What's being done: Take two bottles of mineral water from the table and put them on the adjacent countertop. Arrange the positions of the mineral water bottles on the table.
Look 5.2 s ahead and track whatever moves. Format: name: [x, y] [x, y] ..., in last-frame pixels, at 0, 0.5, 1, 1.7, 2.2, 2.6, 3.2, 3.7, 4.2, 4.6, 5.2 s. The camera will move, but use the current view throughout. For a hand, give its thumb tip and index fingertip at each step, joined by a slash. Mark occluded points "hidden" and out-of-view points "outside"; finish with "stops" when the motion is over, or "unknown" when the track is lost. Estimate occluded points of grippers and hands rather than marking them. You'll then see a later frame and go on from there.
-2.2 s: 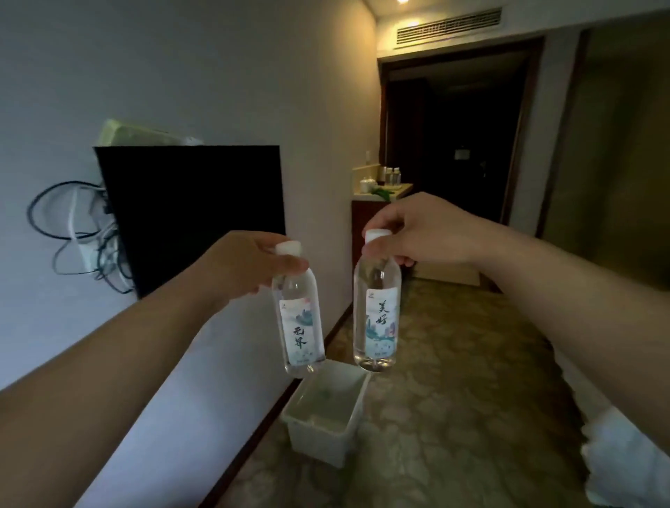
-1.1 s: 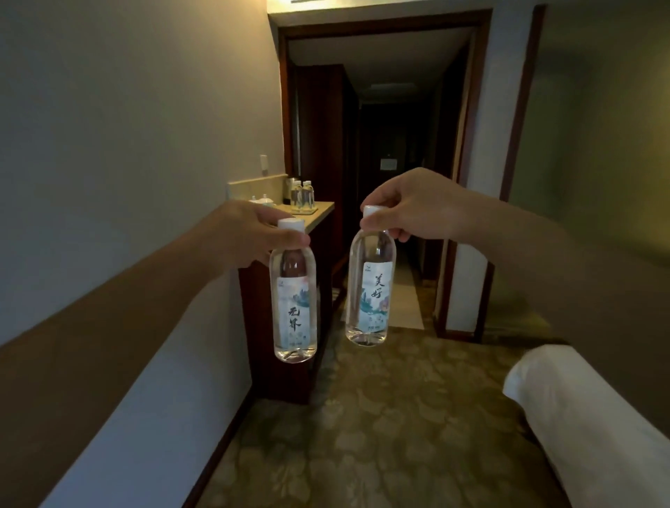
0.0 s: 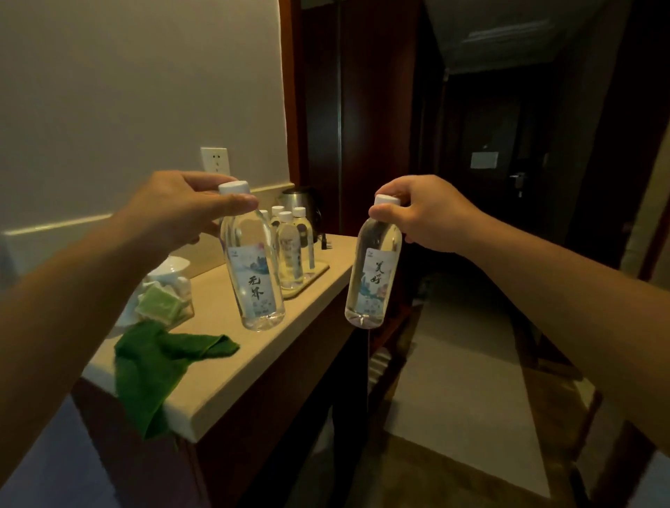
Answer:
clear water bottle with white cap: [250, 260] [298, 210] [311, 185] [305, 236] [308, 239] [307, 239] [313, 234] [327, 222] [335, 215] [344, 210] [344, 210]
clear water bottle with white cap: [374, 264] [339, 209] [304, 219] hidden hidden [296, 215] [287, 222] [287, 222] [287, 222] [287, 222] hidden
left hand: [254, 198]/[250, 190] [304, 171]/[293, 173] [317, 153]/[308, 156] [316, 208]/[299, 200] [316, 207]/[299, 205] [309, 194]/[271, 206] [288, 232]/[267, 240] [294, 231]/[266, 236] [314, 255]/[285, 226] [296, 223]/[255, 232] [272, 268]/[266, 266]
right hand: [368, 205]/[368, 203] [331, 184]/[328, 183] [288, 205]/[283, 203] [291, 191]/[281, 187] [288, 211]/[280, 211] [290, 206]/[278, 206] [298, 221]/[278, 237] [315, 217]/[294, 224] [313, 241]/[305, 227] [322, 210]/[309, 211] [327, 201]/[329, 194]

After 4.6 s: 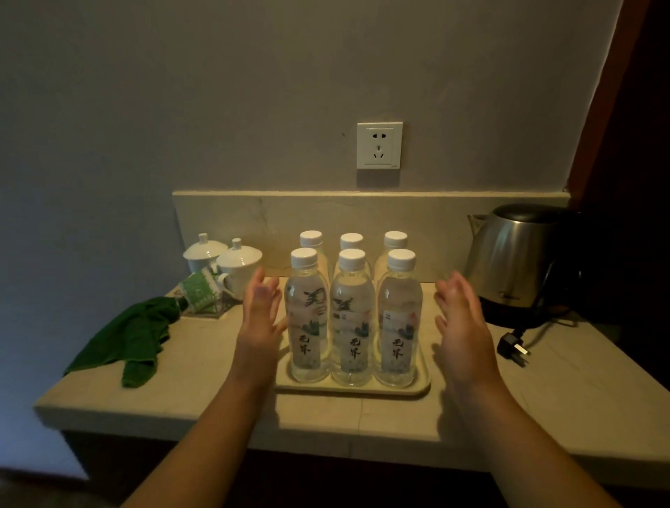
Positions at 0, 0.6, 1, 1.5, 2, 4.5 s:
left hand: [268, 281]/[266, 263] outside/[29, 326] unknown
right hand: [452, 276]/[453, 264] [303, 269]/[294, 254] outside outside outside outside

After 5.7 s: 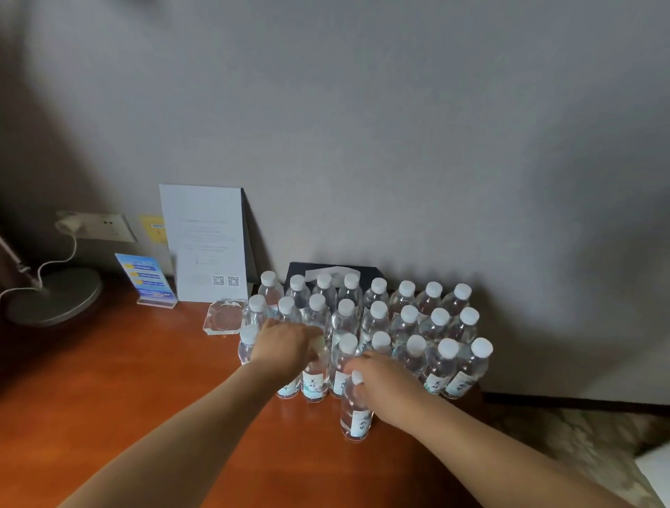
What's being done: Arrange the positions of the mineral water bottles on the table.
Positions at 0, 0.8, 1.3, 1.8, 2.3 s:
left hand: [318, 351]/[319, 333] [274, 357]/[284, 327] [284, 348]/[288, 324] [284, 356]/[290, 326] [295, 309]/[290, 291]
right hand: [361, 385]/[344, 366] [338, 368]/[345, 343] [320, 340]/[316, 334] [321, 339]/[311, 325] [373, 303]/[366, 301]

